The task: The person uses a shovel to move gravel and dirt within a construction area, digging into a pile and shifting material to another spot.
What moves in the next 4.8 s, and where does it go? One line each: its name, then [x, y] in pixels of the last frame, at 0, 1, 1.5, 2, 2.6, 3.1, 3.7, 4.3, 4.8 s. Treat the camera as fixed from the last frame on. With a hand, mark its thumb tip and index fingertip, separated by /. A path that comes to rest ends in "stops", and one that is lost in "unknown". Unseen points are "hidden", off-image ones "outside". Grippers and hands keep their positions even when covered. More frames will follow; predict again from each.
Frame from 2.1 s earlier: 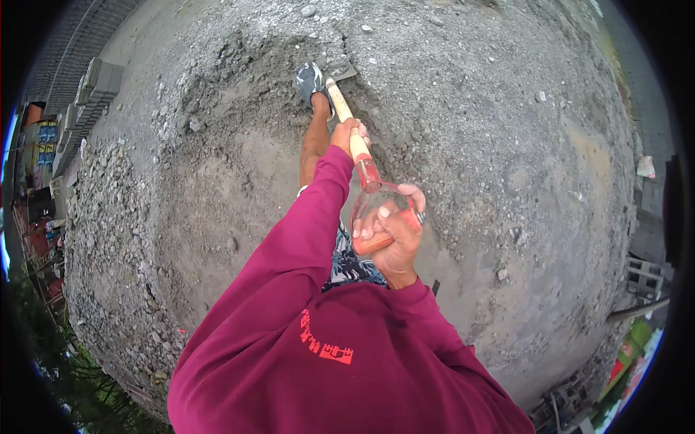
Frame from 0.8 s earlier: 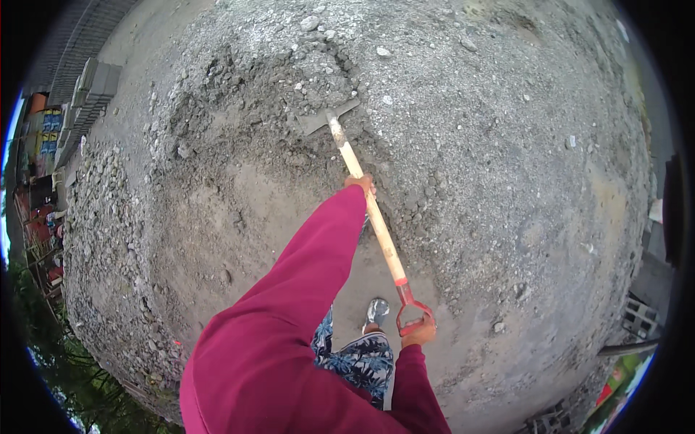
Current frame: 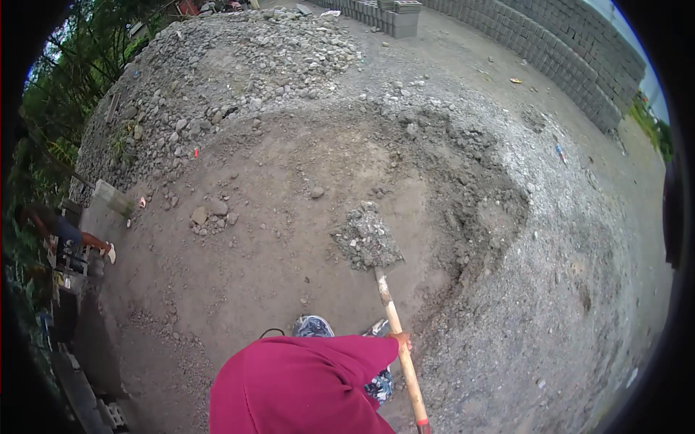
shovel with wooden shaft and red handle: [397, 331] [177, 315] [317, 326] [434, 340] [540, 284] [496, 322] [445, 342] [351, 360] [291, 369]
left hand: [409, 333]/[409, 337] [189, 312]/[195, 315] [342, 307]/[341, 310] [442, 329]/[439, 330] [530, 288]/[527, 289] [488, 320]/[485, 321] [439, 327]/[436, 329] [348, 361]/[343, 361] [284, 370]/[280, 366]
right hand: outside [171, 304]/[177, 291] [280, 433]/[301, 424] [405, 433]/[417, 423] [592, 326]/[593, 318] [514, 386]/[517, 380] [452, 416]/[454, 408] outside/[310, 425] [229, 400]/[225, 395]

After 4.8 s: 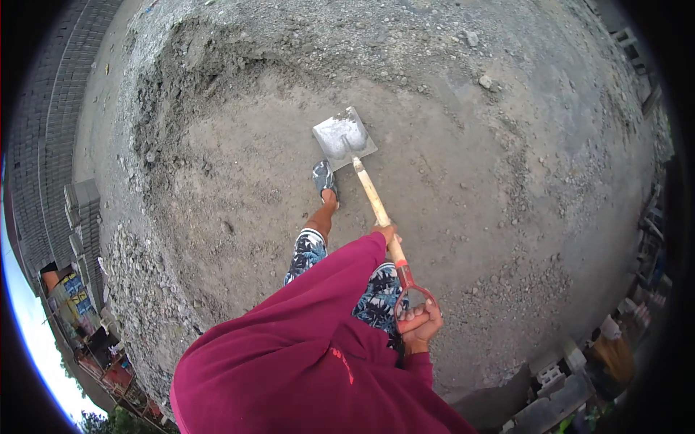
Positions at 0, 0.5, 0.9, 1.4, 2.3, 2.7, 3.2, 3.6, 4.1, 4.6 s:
shovel with wooden shaft and red handle: [381, 217] [378, 195] [386, 121] [392, 117] [398, 120] [418, 157] [379, 312] [421, 407] [374, 323] [440, 218]
left hand: [395, 223]/[393, 227] [394, 225]/[393, 230] [405, 137]/[404, 144] [409, 134]/[411, 141] [383, 101]/[386, 106] [403, 144]/[408, 146] [367, 318]/[370, 315] [428, 395]/[430, 388] [373, 288]/[377, 285] [448, 215]/[446, 217]
right hand: [432, 298]/[424, 305] [423, 277]/[415, 283] [438, 173]/[433, 175] [449, 171]/[450, 170] [501, 189]/[505, 190] [565, 194]/[565, 193] [394, 215]/[395, 215] [397, 431]/[381, 430] [423, 367]/[414, 348] [513, 303]/[509, 305]

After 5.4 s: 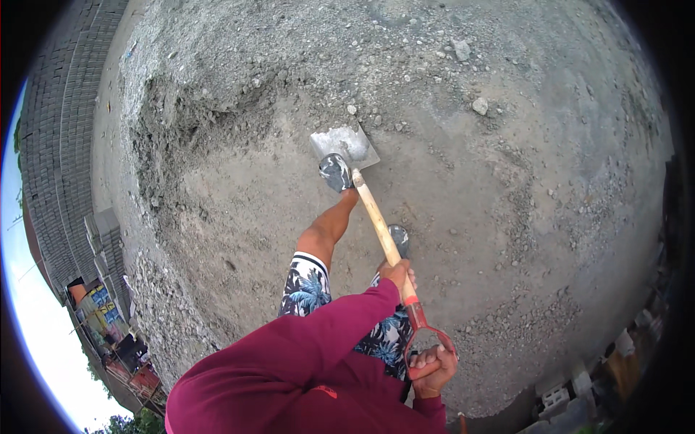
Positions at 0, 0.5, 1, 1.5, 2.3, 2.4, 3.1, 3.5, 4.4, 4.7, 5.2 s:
shovel with wooden shaft and red handle: [384, 237] [352, 176] [369, 149] [358, 149] [361, 195] [370, 223] [408, 430] [386, 367] [346, 167] [342, 156] [311, 119]
left hand: [406, 255]/[405, 257] [365, 175]/[365, 180] [386, 158]/[388, 168] [355, 131]/[357, 136] [339, 172]/[346, 174] [352, 205]/[359, 203] [411, 416]/[414, 413] [389, 332]/[393, 327] [373, 164]/[378, 169] [386, 164]/[391, 170] [342, 126]/[347, 132]
right hand: [440, 342]/[434, 342] [403, 254]/[396, 261] [438, 227]/[434, 228] [436, 249]/[436, 250] [574, 225]/[573, 221] [585, 221]/[582, 218] outside/[374, 424] [363, 423]/[353, 405] [429, 202]/[430, 212] [450, 198]/[441, 191] [387, 134]/[383, 136]

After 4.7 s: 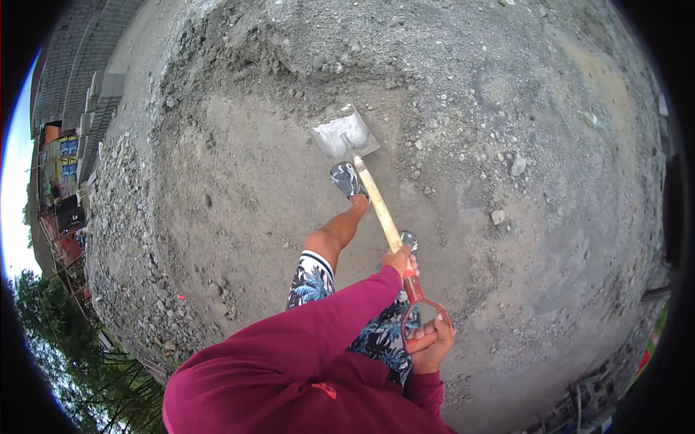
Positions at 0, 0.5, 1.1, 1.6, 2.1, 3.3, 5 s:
shovel with wooden shaft and red handle: [386, 221] [379, 167] [376, 156] [370, 158] [395, 209] outside [335, 143]
left hand: [410, 243]/[410, 248] [396, 183]/[396, 189] [393, 175]/[394, 184] [368, 136]/[368, 141] [391, 186]/[393, 191] [328, 420]/[333, 415] [368, 163]/[369, 168]
right hand: [441, 317]/[438, 306] [432, 242]/[427, 238] [439, 230]/[437, 230] [436, 254]/[434, 253] [496, 321]/[494, 317] outside [391, 191]/[392, 181]

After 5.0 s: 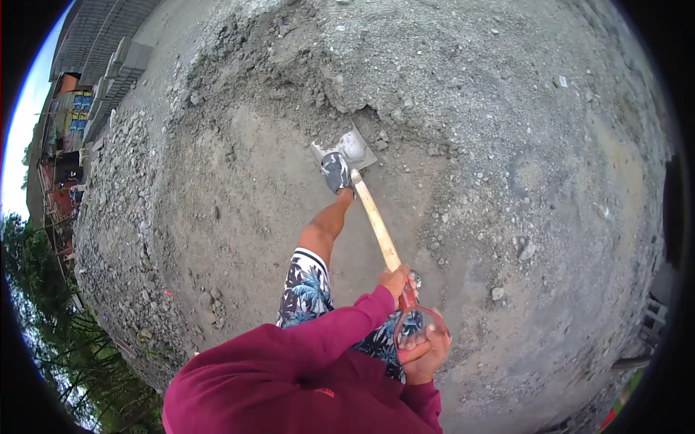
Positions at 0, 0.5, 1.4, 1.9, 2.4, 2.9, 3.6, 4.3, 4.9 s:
shovel with wooden shaft and red handle: [382, 237] [368, 200] [371, 198] [373, 226] [386, 310] [305, 420] [308, 390] [345, 225] [236, 230]
large gray rock: hidden hidden [349, 115] [349, 115] [349, 115] [349, 115] [349, 115] [349, 115] [275, 151]
left hand: [406, 257]/[405, 261] [392, 222]/[392, 226] [366, 170]/[367, 178] [368, 200]/[367, 201] [376, 281]/[380, 282] [297, 410]/[300, 409] [326, 346]/[330, 343] [385, 168]/[385, 171] [262, 201]/[267, 206]
right hand: [431, 310]/[431, 294] [416, 274]/[418, 258] [431, 292]/[429, 293] [446, 320]/[447, 321] [521, 377]/[522, 375] [329, 411]/[333, 408] outside [317, 400]/[322, 387] [247, 385]/[288, 368]

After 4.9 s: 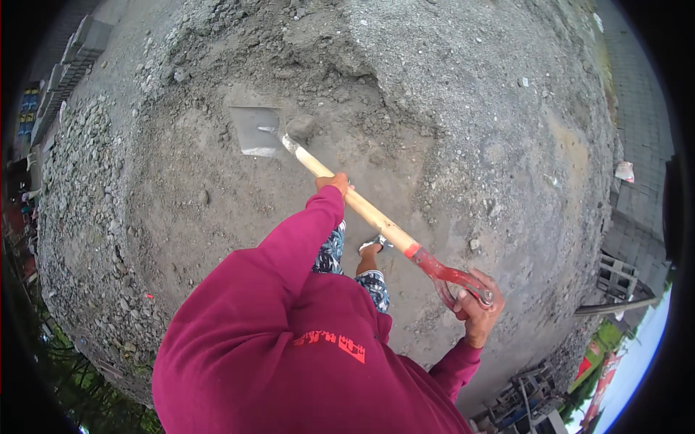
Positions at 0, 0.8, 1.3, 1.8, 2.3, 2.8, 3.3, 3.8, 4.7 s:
shovel with wooden shaft and red handle: [356, 202] [364, 187] [293, 282] [366, 305] [382, 273] [400, 248] [413, 215] [408, 204] [428, 271]
large gray rock: [301, 127] [292, 142] [226, 189] stops
left hand: [340, 175]/[341, 180] [350, 155]/[351, 159] [270, 255]/[267, 257] [368, 293]/[365, 295] [379, 274]/[375, 274] [392, 254]/[389, 255] [414, 223]/[407, 225] [412, 180]/[408, 184] [420, 258]/[422, 259]
right hand: [462, 298]/[470, 279] [421, 260]/[429, 258] [366, 318]/[371, 309] [377, 378]/[381, 369] [382, 331]/[379, 328] [407, 314]/[406, 306] [422, 278]/[420, 278] [425, 294]/[424, 292] [517, 317]/[514, 315]

